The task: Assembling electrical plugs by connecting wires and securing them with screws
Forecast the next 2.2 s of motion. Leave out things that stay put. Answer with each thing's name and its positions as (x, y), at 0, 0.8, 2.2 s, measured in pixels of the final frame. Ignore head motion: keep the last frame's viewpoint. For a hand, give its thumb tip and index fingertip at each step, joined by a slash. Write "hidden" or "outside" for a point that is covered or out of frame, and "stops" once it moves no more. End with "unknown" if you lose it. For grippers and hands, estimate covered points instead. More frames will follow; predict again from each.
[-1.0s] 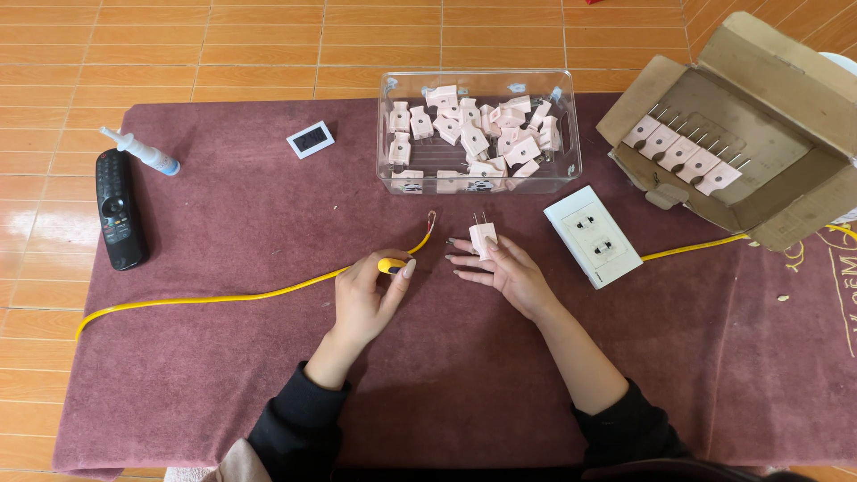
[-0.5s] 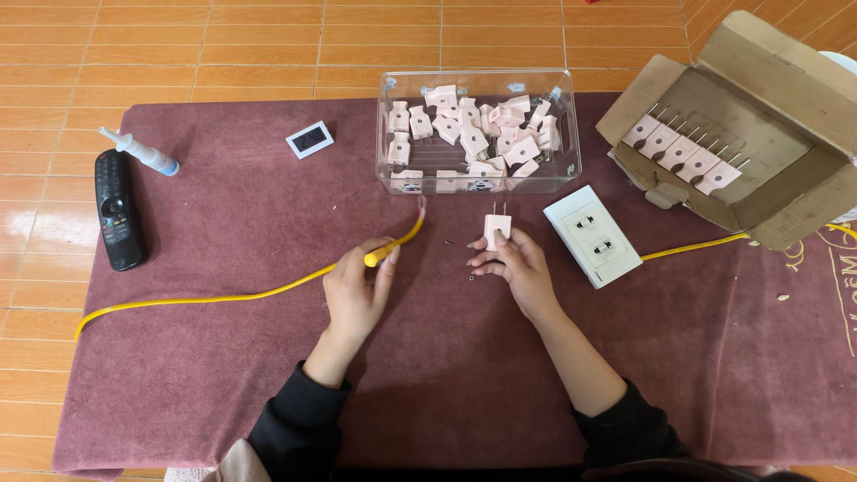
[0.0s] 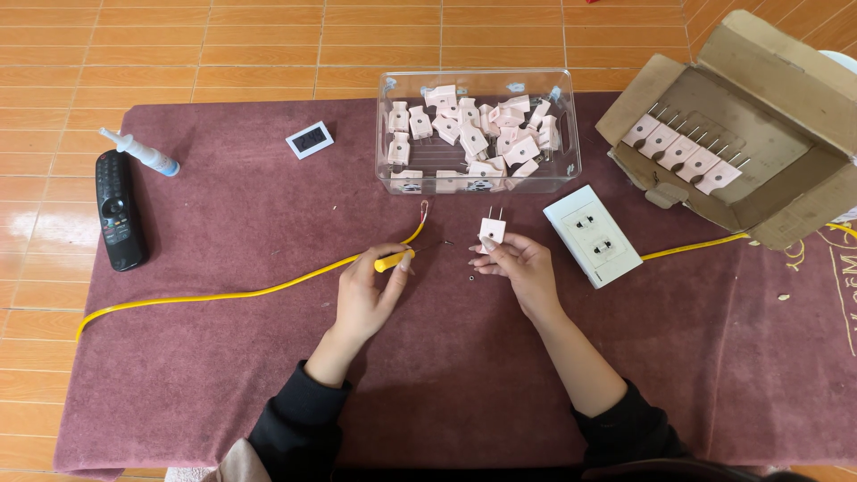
left hand: (406, 264)/(405, 251) (410, 272)/(415, 254) (415, 261)/(421, 259)

